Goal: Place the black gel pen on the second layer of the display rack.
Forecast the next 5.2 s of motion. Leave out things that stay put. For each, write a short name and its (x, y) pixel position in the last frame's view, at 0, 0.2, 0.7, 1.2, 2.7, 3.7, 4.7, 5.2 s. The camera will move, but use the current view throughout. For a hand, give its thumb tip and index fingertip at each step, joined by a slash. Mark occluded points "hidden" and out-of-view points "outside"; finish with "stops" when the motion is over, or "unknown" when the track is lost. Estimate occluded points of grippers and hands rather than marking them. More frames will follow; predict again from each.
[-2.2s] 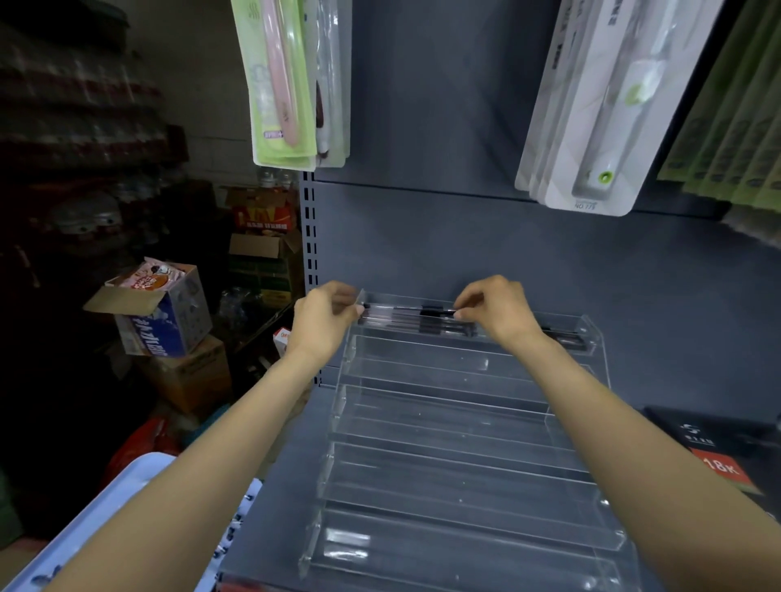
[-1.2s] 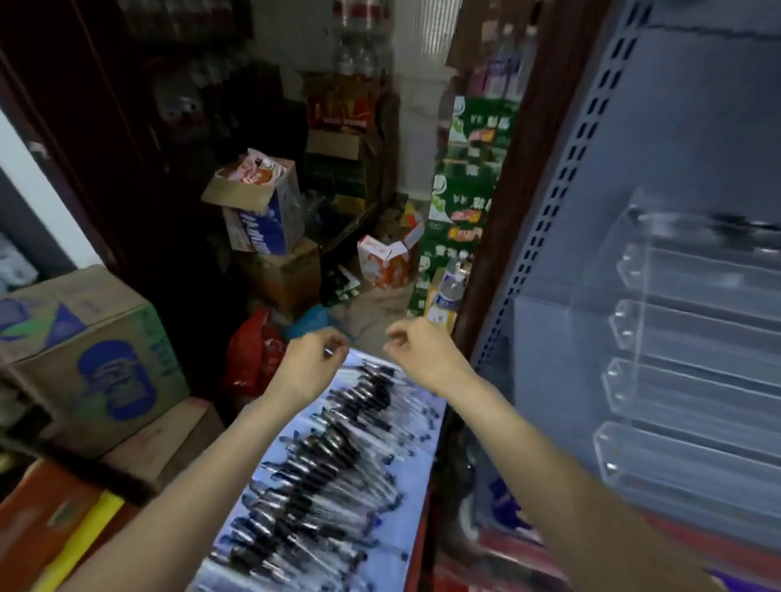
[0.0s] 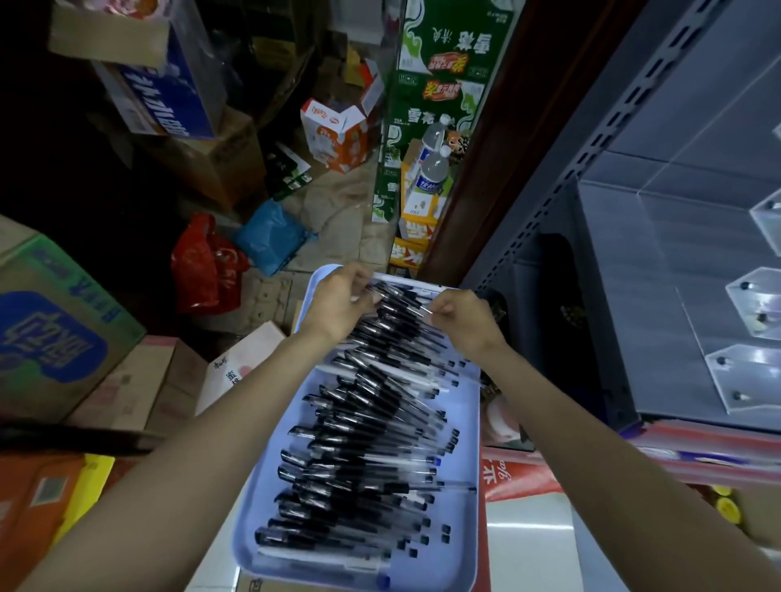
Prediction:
black gel pen: (412, 305) (409, 279) (595, 142) outside outside hidden hidden hidden
black gel pen: (388, 297) (394, 276) (589, 152) outside outside outside hidden hidden
left hand: (374, 293)/(367, 280) (386, 282)/(384, 292) (576, 181)/(560, 210) outside outside outside (333, 304)/(343, 297) (364, 325)/(368, 313)
right hand: (431, 316)/(430, 313) (415, 304)/(421, 302) (633, 154)/(639, 111) outside outside outside (418, 313)/(417, 293) (430, 319)/(428, 327)

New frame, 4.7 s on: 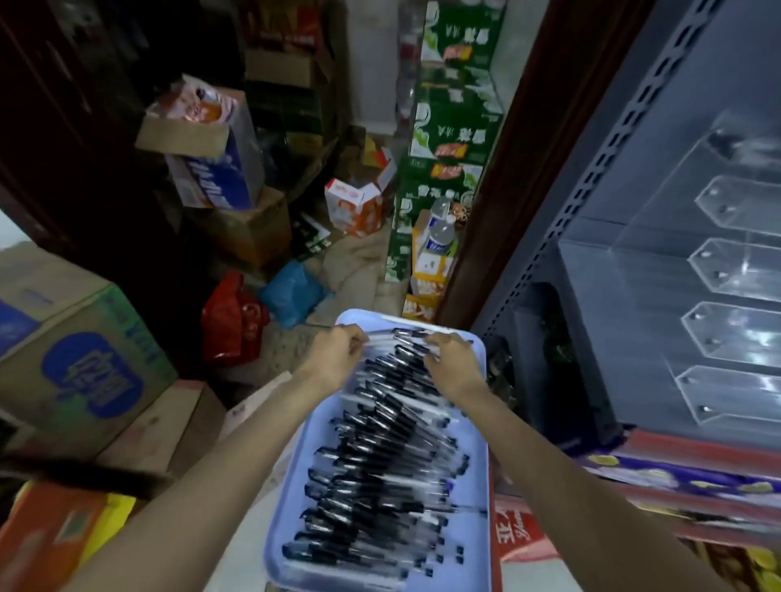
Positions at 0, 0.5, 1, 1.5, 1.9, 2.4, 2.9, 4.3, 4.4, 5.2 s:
black gel pen: hidden (418, 350) (420, 353) (468, 310) (756, 280) outside outside hidden hidden hidden
black gel pen: hidden hidden (400, 362) (462, 303) (754, 283) outside outside outside outside hidden
left hand: (356, 341)/(364, 337) (381, 364)/(384, 355) (387, 358)/(388, 356) (466, 286)/(453, 308) outside/(755, 298) outside outside outside outside (733, 332)/(711, 320)
right hand: (427, 351)/(426, 336) (437, 361)/(436, 368) (438, 362)/(435, 364) (465, 317)/(477, 315) outside outside outside outside outside outside

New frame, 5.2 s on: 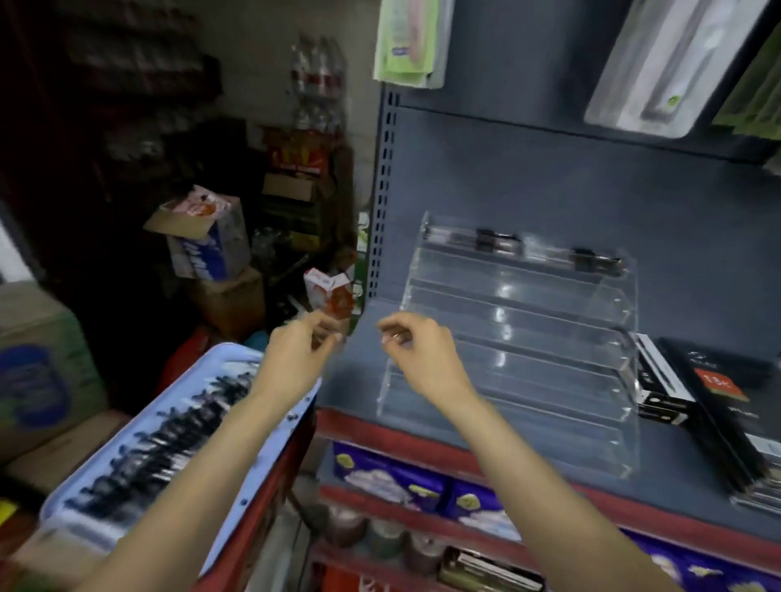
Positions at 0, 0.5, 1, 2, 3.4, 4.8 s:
black gel pen: hidden hidden hidden (207, 345) (574, 248) hidden
black gel pen: hidden hidden hidden (203, 341) (518, 226) (564, 255)
left hand: (336, 333)/(337, 329) (168, 398)/(177, 395) (188, 407)/(207, 392) (211, 330)/(207, 343) (517, 229)/(510, 244) (527, 245)/(532, 246)
right hand: (389, 340)/(375, 327) (218, 408)/(222, 400) (254, 406)/(255, 416) (199, 349)/(204, 347) (612, 251)/(609, 247) (603, 261)/(596, 252)

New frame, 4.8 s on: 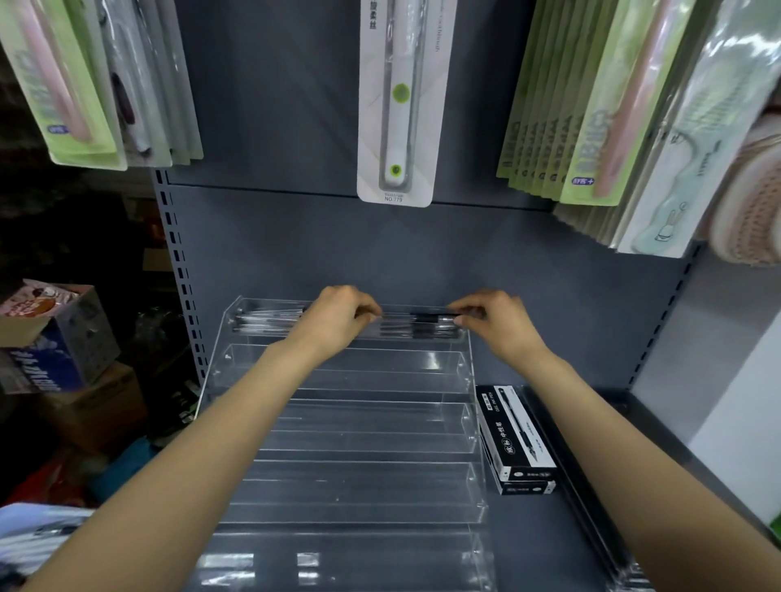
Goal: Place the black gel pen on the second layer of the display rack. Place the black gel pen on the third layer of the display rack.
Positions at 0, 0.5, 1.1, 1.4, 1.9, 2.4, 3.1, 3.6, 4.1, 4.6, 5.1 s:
black gel pen: hidden hidden hidden hidden hidden hidden outside (80, 480) (325, 369) (287, 357) (294, 366)
black gel pen: hidden hidden hidden hidden hidden hidden outside (91, 479) (267, 351) (235, 320) (268, 341)
left hand: (371, 311)/(380, 310) (375, 315)/(384, 317) (294, 366)/(306, 359) (53, 555)/(64, 545) outside outside outside (77, 512)/(51, 537) (236, 371)/(242, 367) (215, 334)/(211, 328) (233, 348)/(233, 343)
right hand: (456, 317)/(449, 307) (451, 325)/(446, 321) (372, 378)/(360, 364) (159, 547)/(144, 528) outside outside outside (115, 462)/(148, 425) (382, 366)/(384, 362) (325, 354)/(332, 349) (313, 340)/(312, 318)

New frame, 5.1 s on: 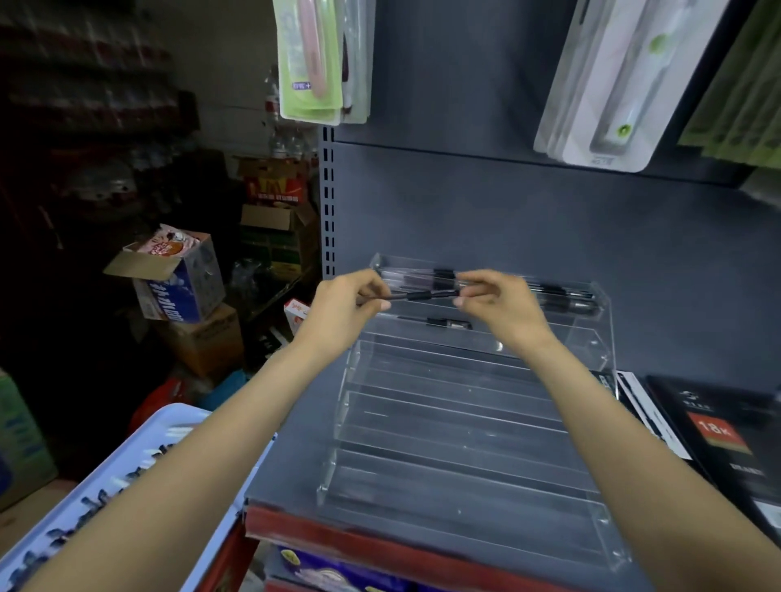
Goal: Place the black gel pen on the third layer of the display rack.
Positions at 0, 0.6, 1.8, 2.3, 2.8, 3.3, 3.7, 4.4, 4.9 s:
black gel pen: (415, 295) (421, 318) hidden hidden hidden hidden hidden hidden hidden
black gel pen: hidden hidden hidden hidden (200, 462) (157, 423) (194, 348) (429, 314) (423, 325)
black gel pen: hidden hidden hidden hidden (154, 471) (145, 418) (185, 351) (357, 301) (375, 306)
left hand: (388, 298)/(387, 294) (366, 313)/(361, 307) (109, 433)/(123, 422) (129, 474)/(156, 460) (139, 467)/(153, 458) (148, 412)/(137, 429) (190, 342)/(193, 359) (360, 304)/(372, 278) (375, 309)/(394, 288)
right hand: (454, 299)/(452, 279) (462, 318)/(459, 315) (156, 411)/(157, 399) (193, 474)/(200, 473) (186, 479)/(209, 471) (137, 429)/(151, 434) (192, 332)/(209, 323) (472, 302)/(469, 301) (456, 326)/(453, 323)

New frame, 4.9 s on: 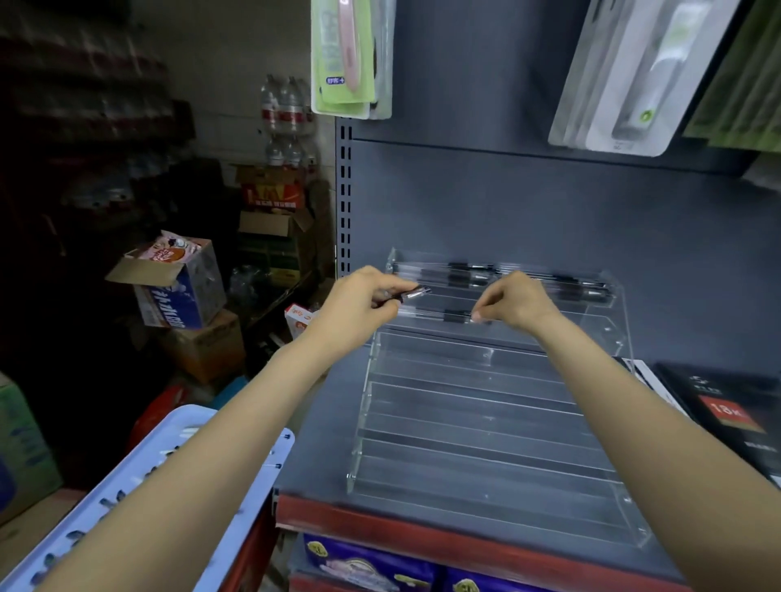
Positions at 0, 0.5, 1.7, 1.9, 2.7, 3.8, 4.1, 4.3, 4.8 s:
black gel pen: (398, 295) (438, 296) hidden hidden hidden hidden hidden hidden hidden
black gel pen: hidden hidden hidden hidden hidden (181, 414) (206, 374) (315, 370) (515, 313)
black gel pen: hidden hidden hidden hidden hidden (177, 412) (201, 376) (308, 372) (424, 317)
left hand: (398, 298)/(416, 277) (433, 299)/(434, 287) (375, 304)/(373, 288) (303, 322)/(308, 316) (158, 454)/(184, 433) (178, 401)/(171, 416) (219, 367)/(189, 385) (307, 385)/(309, 393) (413, 322)/(429, 326)
right hand: (474, 315)/(471, 313) (461, 296)/(459, 289) (443, 301)/(428, 300) (369, 298)/(352, 296) (204, 468)/(222, 450) (184, 442)/(188, 442) (223, 378)/(239, 368) (339, 367)/(324, 338) (560, 321)/(553, 316)

